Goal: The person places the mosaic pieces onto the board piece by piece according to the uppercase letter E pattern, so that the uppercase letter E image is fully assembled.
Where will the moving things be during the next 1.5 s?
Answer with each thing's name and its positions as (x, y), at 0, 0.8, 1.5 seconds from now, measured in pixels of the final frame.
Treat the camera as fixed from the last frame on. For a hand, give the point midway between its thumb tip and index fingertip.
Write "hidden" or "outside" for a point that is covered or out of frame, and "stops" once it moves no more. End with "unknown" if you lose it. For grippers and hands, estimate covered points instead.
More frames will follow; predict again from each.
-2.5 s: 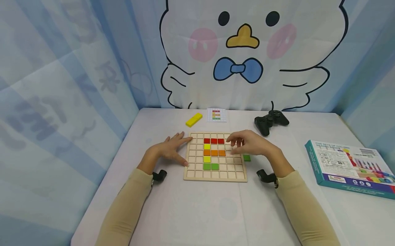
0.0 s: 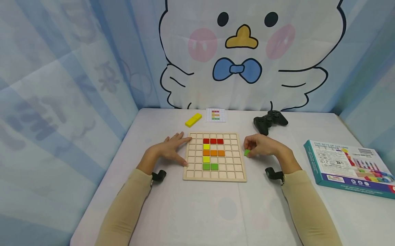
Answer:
green square tile: (247, 152) (238, 142) (229, 149)
right hand: (248, 153) (239, 142) (229, 150)

